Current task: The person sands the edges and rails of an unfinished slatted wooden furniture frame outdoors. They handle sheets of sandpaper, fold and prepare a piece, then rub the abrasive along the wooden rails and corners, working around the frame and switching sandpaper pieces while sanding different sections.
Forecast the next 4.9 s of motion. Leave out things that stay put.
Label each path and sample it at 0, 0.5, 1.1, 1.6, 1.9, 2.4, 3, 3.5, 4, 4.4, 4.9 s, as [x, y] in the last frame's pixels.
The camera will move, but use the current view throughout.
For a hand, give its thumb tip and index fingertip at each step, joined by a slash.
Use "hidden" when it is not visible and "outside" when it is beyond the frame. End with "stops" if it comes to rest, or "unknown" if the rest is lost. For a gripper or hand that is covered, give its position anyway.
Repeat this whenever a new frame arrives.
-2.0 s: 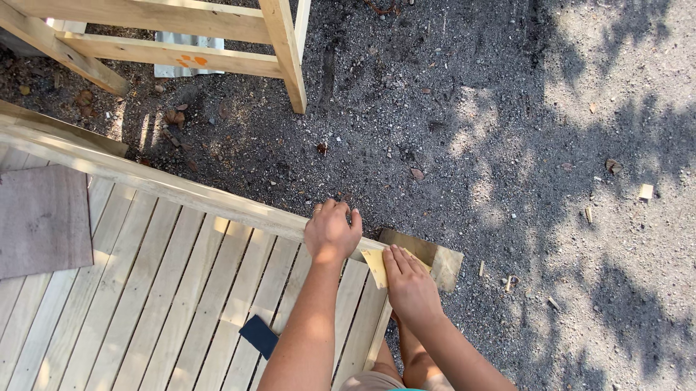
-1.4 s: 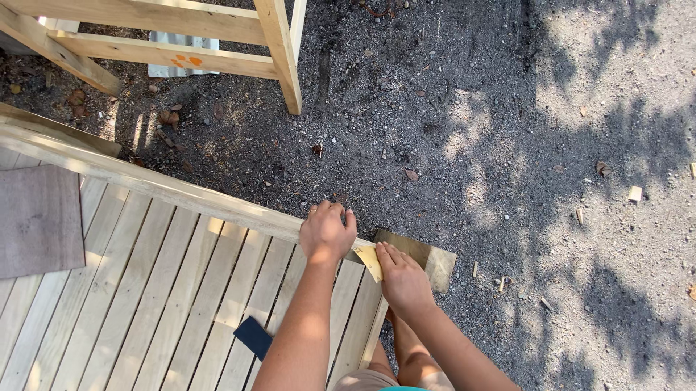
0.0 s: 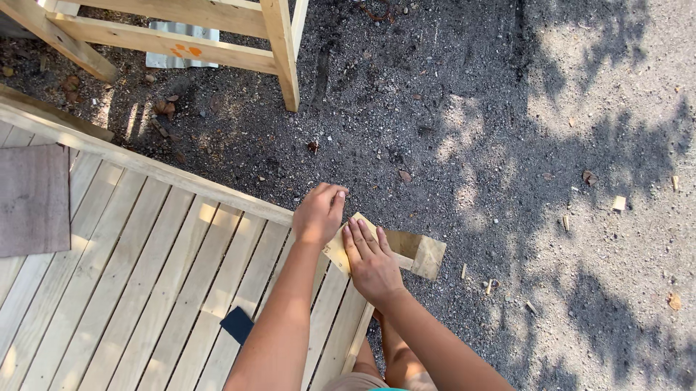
folded sandpaper sheet with tan backing: [349, 243] [318, 229] [309, 230] [338, 234] [297, 220] [289, 216] [373, 232] [388, 238] [375, 243] [331, 240] [339, 237]
left hand: [340, 193]/[344, 192] [279, 241]/[280, 229] [297, 290]/[292, 281] [328, 289]/[319, 282] [325, 280]/[316, 274] [382, 288]/[379, 288] [386, 299]/[377, 302] [382, 300]/[369, 293] [412, 288]/[409, 289] [412, 291]/[411, 292] [409, 286]/[408, 291]
right hand: [361, 265]/[352, 232] [332, 237]/[315, 208] [332, 240]/[296, 223] [348, 237]/[318, 219] [294, 221]/[269, 206] [302, 214]/[274, 216] [386, 225]/[363, 249] [403, 226]/[385, 253] [395, 233]/[380, 257] [346, 239]/[340, 243] [355, 230]/[343, 255]

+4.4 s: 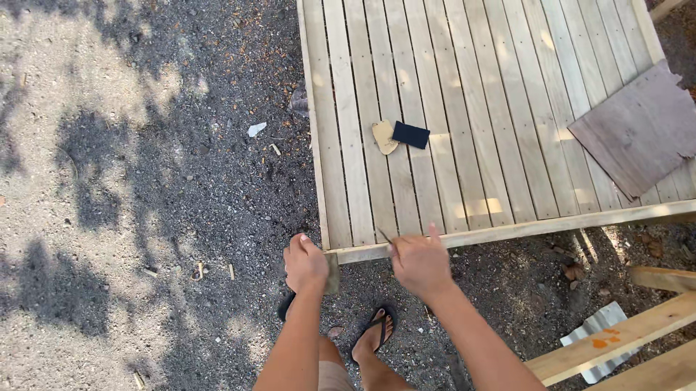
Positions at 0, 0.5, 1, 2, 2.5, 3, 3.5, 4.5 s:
folded sandpaper sheet with tan backing: [400, 241] [398, 248] [356, 243] [356, 260] [354, 260] [353, 260] [395, 256] [470, 258]
left hand: [303, 234]/[299, 233] [307, 237]/[302, 232] [307, 236]/[306, 233] [301, 238]/[306, 235] [302, 237]/[312, 235] [299, 238]/[310, 236] [297, 242]/[305, 240] [300, 238]/[312, 240]
right hand: [389, 249]/[389, 242] [387, 261]/[384, 234] [349, 271]/[344, 244] [359, 280]/[347, 252] [352, 284]/[342, 254] [352, 285]/[345, 252] [385, 275]/[387, 245] [448, 258]/[456, 235]

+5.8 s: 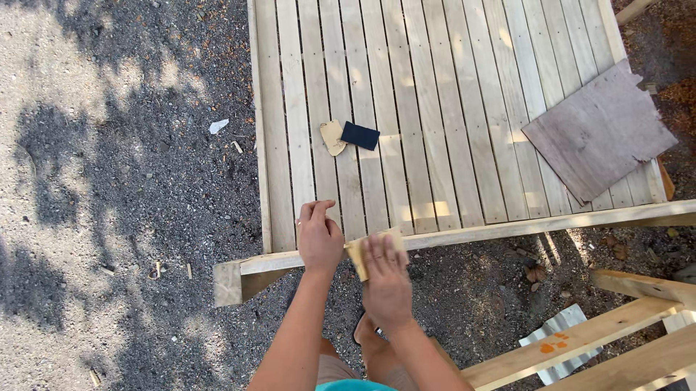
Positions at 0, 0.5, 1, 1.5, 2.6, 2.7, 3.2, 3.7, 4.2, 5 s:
folded sandpaper sheet with tan backing: [376, 253] [454, 248] [403, 238] [381, 239] [376, 256] [426, 248] [366, 249] [433, 245] [521, 235] [495, 233]
left hand: [326, 219]/[330, 204] [331, 226]/[329, 214] [329, 226]/[329, 216] [330, 225]/[329, 215] [321, 225]/[319, 207] [320, 224]/[318, 208] [316, 221]/[314, 208] [366, 211]/[365, 191] [418, 190]/[419, 175] [441, 175]/[446, 169]
right hand: [373, 271]/[368, 238] [440, 260]/[442, 231] [377, 243]/[376, 231] [365, 254]/[361, 237] [379, 281]/[368, 250] [429, 271]/[415, 242] [372, 273]/[360, 244] [423, 264]/[427, 233] [497, 237]/[513, 213] [471, 240]/[473, 229]

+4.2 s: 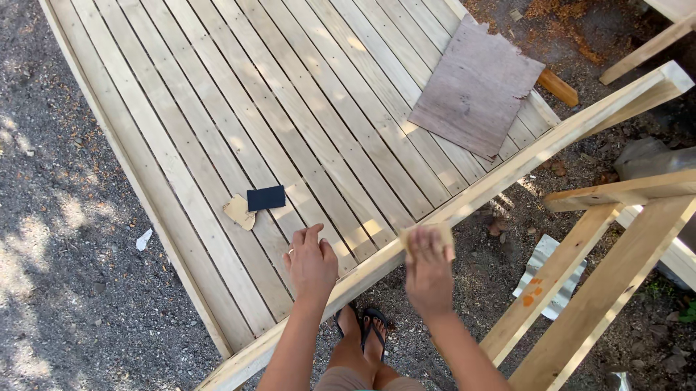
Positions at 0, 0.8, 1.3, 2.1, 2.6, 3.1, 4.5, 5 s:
folded sandpaper sheet with tan backing: [427, 242] [412, 244] [379, 272] [495, 199] [419, 204] [433, 221] [465, 212] [452, 215]
left hand: [324, 241]/[320, 225] [338, 216]/[343, 206] [329, 211]/[330, 201] [346, 201]/[348, 191] [417, 200]/[414, 190] [441, 237]/[455, 209] [455, 223]/[474, 193] [447, 225]/[467, 198]
right hand: [409, 254]/[412, 225] [393, 263]/[393, 248] [376, 293]/[359, 271] [479, 212]/[474, 188] [439, 214]/[427, 218] [516, 256]/[503, 253] [526, 246]/[515, 241] [523, 237]/[511, 232]

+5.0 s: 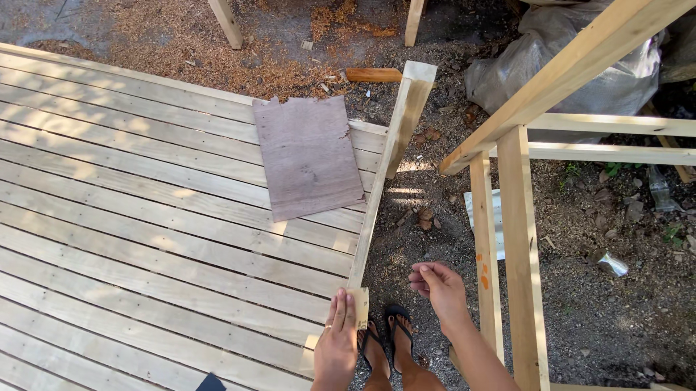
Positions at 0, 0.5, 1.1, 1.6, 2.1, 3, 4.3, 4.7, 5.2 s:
folded sandpaper sheet with tan backing: [351, 307] [356, 274] [351, 285] [358, 255] [364, 246] [383, 191] [368, 246] [368, 244] [400, 118]
left hand: [355, 318]/[352, 282] [360, 288]/[357, 256] [352, 304]/[354, 268] [356, 269]/[361, 238] [368, 259]/[371, 229] [379, 205]/[383, 174] [366, 258]/[373, 227] [364, 261]/[370, 230] [400, 125]/[405, 100]
right hand: [424, 268]/[413, 268] [420, 264]/[409, 265] [424, 271]/[414, 270] [419, 258]/[407, 258] [439, 259]/[427, 257] [435, 258]/[425, 257] [423, 253]/[415, 248] [436, 247]/[427, 244] [481, 191]/[471, 190]

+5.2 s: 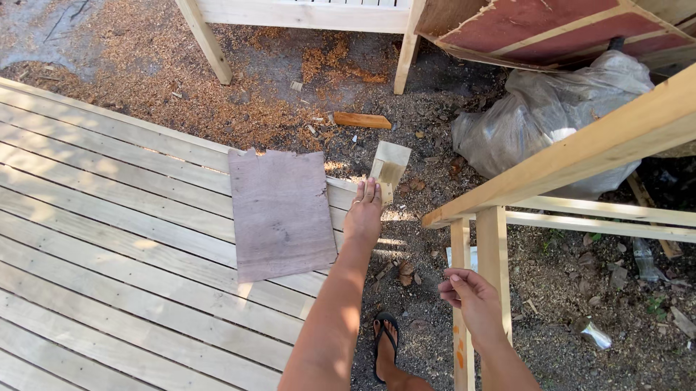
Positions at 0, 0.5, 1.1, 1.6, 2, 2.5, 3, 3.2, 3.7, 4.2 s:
folded sandpaper sheet with tan backing: [374, 192] [332, 303] [340, 278] [363, 241] [374, 197] [366, 205] [378, 192] [359, 240] [352, 280] [348, 265]
left hand: [373, 200]/[379, 174] [326, 316]/[326, 303] [286, 341]/[276, 329] [277, 352]/[270, 346] [281, 351]/[274, 346] [282, 330]/[270, 327] [299, 322]/[287, 311] stops
right hand: [455, 276]/[444, 272] [371, 300]/[360, 266] [338, 303]/[324, 284] [361, 263]/[344, 245] [377, 216]/[357, 205] [372, 218]/[349, 223] [383, 207]/[364, 199] [365, 262]/[347, 247] [368, 286]/[349, 276] [365, 278]/[343, 266]

